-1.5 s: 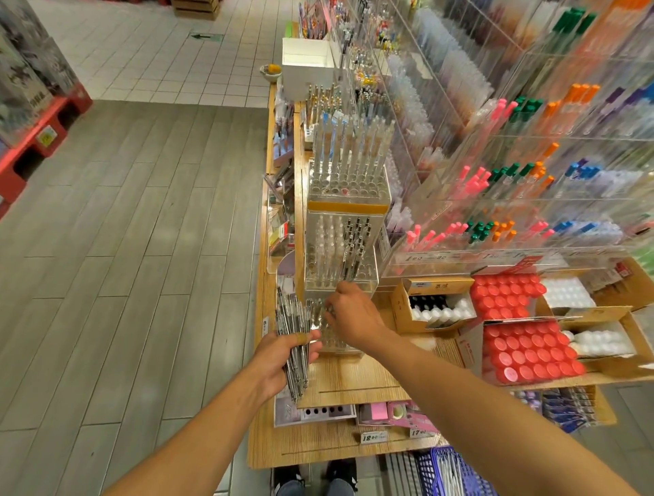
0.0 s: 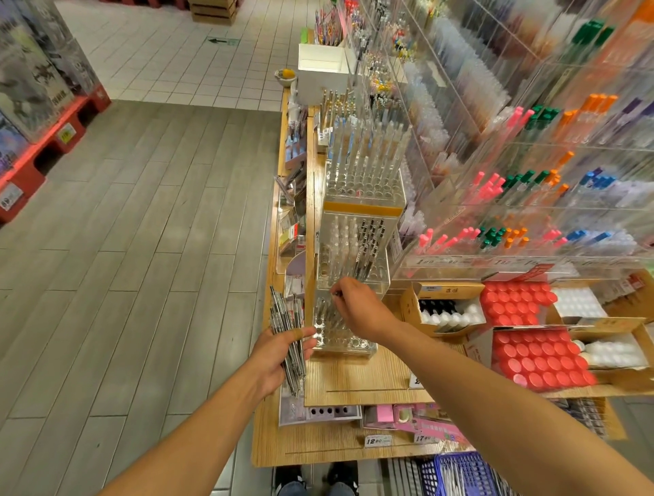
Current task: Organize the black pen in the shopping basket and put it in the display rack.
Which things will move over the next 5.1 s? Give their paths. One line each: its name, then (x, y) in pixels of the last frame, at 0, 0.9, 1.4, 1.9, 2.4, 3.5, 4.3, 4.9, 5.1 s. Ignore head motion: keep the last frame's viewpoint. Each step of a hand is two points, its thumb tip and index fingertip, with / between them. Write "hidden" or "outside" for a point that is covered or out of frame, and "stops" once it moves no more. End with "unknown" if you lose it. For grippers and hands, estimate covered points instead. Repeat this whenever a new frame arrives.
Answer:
bunch of black pens: (288, 341) (296, 341) (289, 344) (278, 343) (278, 341) (293, 346) (315, 354) (320, 358) (325, 357)
black pen: hidden hidden (319, 318) (323, 305) (326, 305) hidden hidden hidden hidden
left hand: (308, 333)/(313, 333) (316, 335)/(316, 332) (306, 330)/(309, 332) (290, 330)/(294, 328) (293, 333)/(298, 332) (313, 334)/(314, 328) (336, 338)/(338, 338) (337, 338)/(342, 333) (343, 340)/(348, 338)
right hand: (334, 293)/(335, 293) (320, 304)/(317, 292) (326, 288)/(331, 285) (331, 277)/(335, 277) (321, 296)/(326, 293) (323, 309)/(321, 300) (400, 297)/(402, 300) (377, 323)/(384, 328) (375, 324)/(387, 325)

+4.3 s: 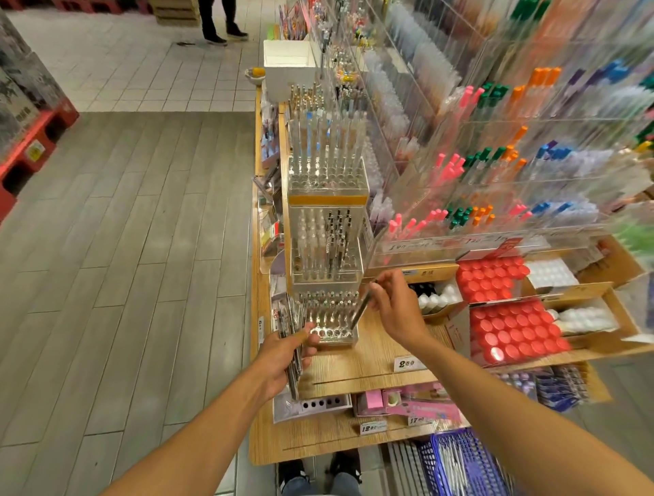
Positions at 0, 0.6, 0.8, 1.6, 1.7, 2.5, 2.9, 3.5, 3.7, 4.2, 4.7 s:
bunch of black pens: (293, 348) (299, 351) (304, 349) (298, 356) (298, 362) (303, 359) (310, 362) (310, 370) (308, 370) (309, 368) (312, 363)
black pen: hidden hidden hidden hidden hidden hidden (325, 340) (345, 308) (343, 311) (342, 316) hidden
left hand: (313, 330)/(316, 329) (313, 330)/(319, 324) (319, 331)/(325, 328) (316, 335)/(323, 328) (316, 340)/(320, 336) (322, 338)/(328, 330) (336, 339)/(337, 336) (326, 342)/(323, 347) (316, 341)/(318, 341) (314, 338)/(318, 337) (324, 331)/(330, 331)
right hand: (372, 283)/(374, 286) (354, 311)/(361, 316) (352, 313)/(363, 312) (373, 280)/(370, 282) (367, 282)/(367, 285) (348, 312)/(348, 307) (326, 306)/(332, 308) (349, 295)/(348, 291) (345, 302)/(343, 295) (341, 314)/(338, 306) (329, 315)/(319, 304)

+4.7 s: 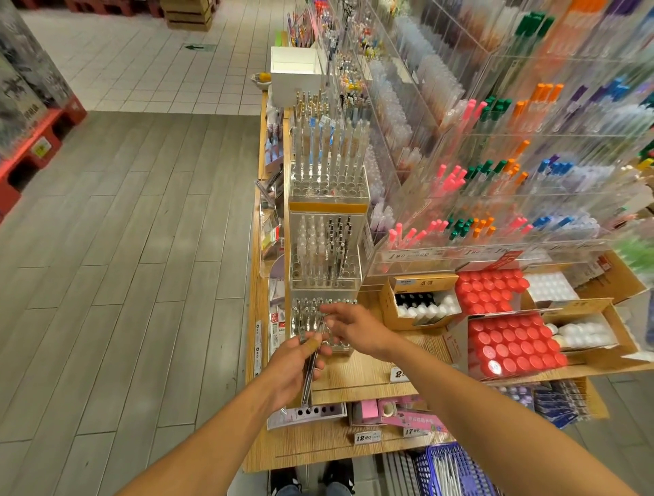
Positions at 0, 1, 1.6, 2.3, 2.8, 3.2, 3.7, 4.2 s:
bunch of black pens: (308, 370) (291, 346) hidden hidden hidden hidden hidden hidden
left hand: (321, 338)/(327, 338) (288, 320)/(293, 318) (304, 322)/(309, 308) (316, 328)/(318, 317) (318, 327)/(319, 314) (318, 326)/(318, 313) (315, 328)/(317, 317) (344, 345)/(344, 350)
right hand: (326, 322)/(317, 311) (331, 307)/(338, 310) (330, 324)/(332, 311) (353, 320)/(349, 310) (348, 325)/(346, 313) (347, 323)/(353, 316) (368, 329)/(373, 322) (459, 373)/(436, 374)

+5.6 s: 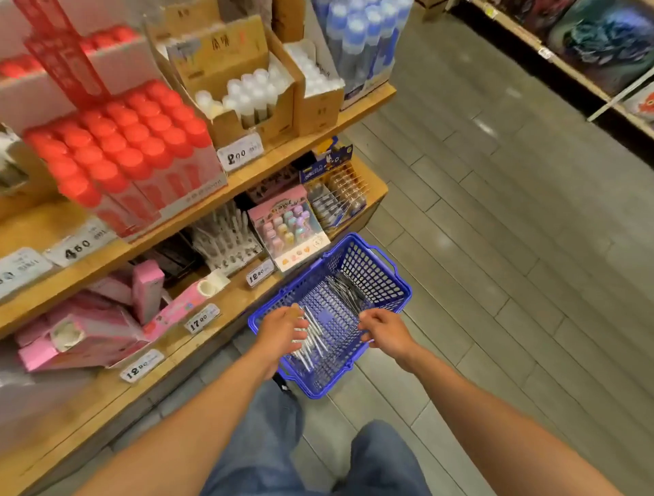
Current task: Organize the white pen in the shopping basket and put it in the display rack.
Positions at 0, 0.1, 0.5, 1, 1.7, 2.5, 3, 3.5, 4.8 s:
bunch of black pens: (348, 292) (348, 292) (348, 292) (348, 292) (348, 292) (313, 316) stops
left hand: (298, 307)/(305, 316) (302, 299)/(308, 308) (307, 300)/(312, 306) (315, 298)/(321, 301) (313, 301)/(316, 302) (307, 301)/(307, 303) (314, 301)/(311, 303) (313, 305)/(308, 307) (313, 304)/(302, 310)
right hand: (362, 316)/(359, 320) (356, 317)/(354, 319) (348, 317)/(348, 323) (343, 303)/(345, 300) (320, 317)/(324, 317) (335, 290)/(339, 287) (317, 315)/(322, 314) (345, 307)/(347, 304) (348, 304)/(351, 300)

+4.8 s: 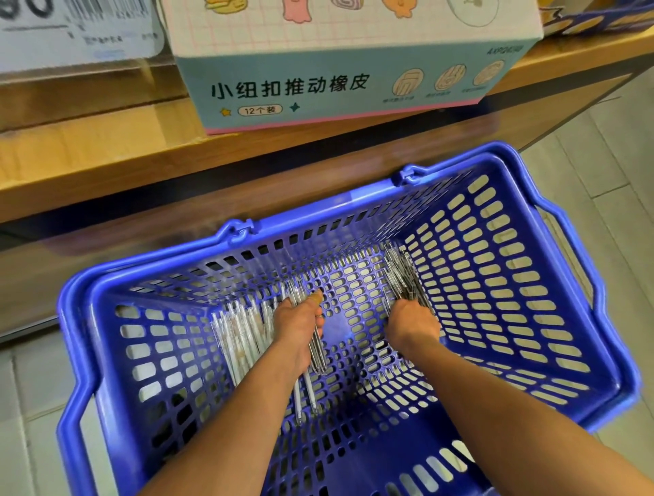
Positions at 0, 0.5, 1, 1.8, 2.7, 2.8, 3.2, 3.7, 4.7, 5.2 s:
left hand: (321, 296)/(295, 298) (331, 285)/(292, 293) (317, 293)/(285, 300) (325, 292)/(301, 301) (335, 296)/(325, 301) (336, 296)/(325, 299) (340, 282)/(309, 290) (320, 314)/(318, 311) (334, 289)/(292, 291) (326, 305)/(301, 302)
right hand: (394, 323)/(401, 315) (315, 319)/(319, 319) (399, 318)/(416, 302) (362, 314)/(364, 314) (405, 314)/(409, 300) (401, 316)/(405, 306) (330, 318)/(339, 317) (384, 299)/(387, 294) (322, 332)/(329, 322) (362, 301)/(363, 299)

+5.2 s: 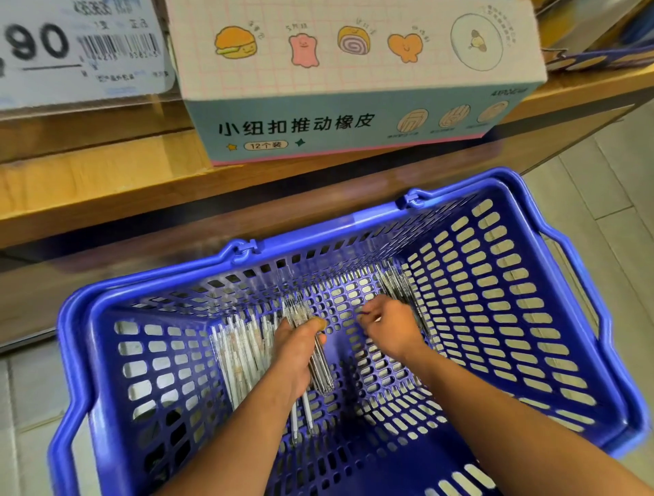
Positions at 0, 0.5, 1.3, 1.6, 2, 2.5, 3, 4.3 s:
black pen: hidden hidden hidden hidden (394, 304) (347, 334) hidden hidden
left hand: (326, 321)/(301, 317) (328, 319)/(295, 316) (333, 317)/(292, 312) (325, 330)/(317, 329) (328, 328)/(312, 325) (339, 308)/(298, 309) (331, 322)/(302, 321) (340, 315)/(307, 320)
right hand: (362, 318)/(363, 316) (399, 319)/(402, 314) (321, 359)/(330, 353) (395, 305)/(399, 299) (402, 323)/(405, 318) (343, 337)/(346, 333) (327, 339)/(333, 336) (322, 357)/(325, 345)

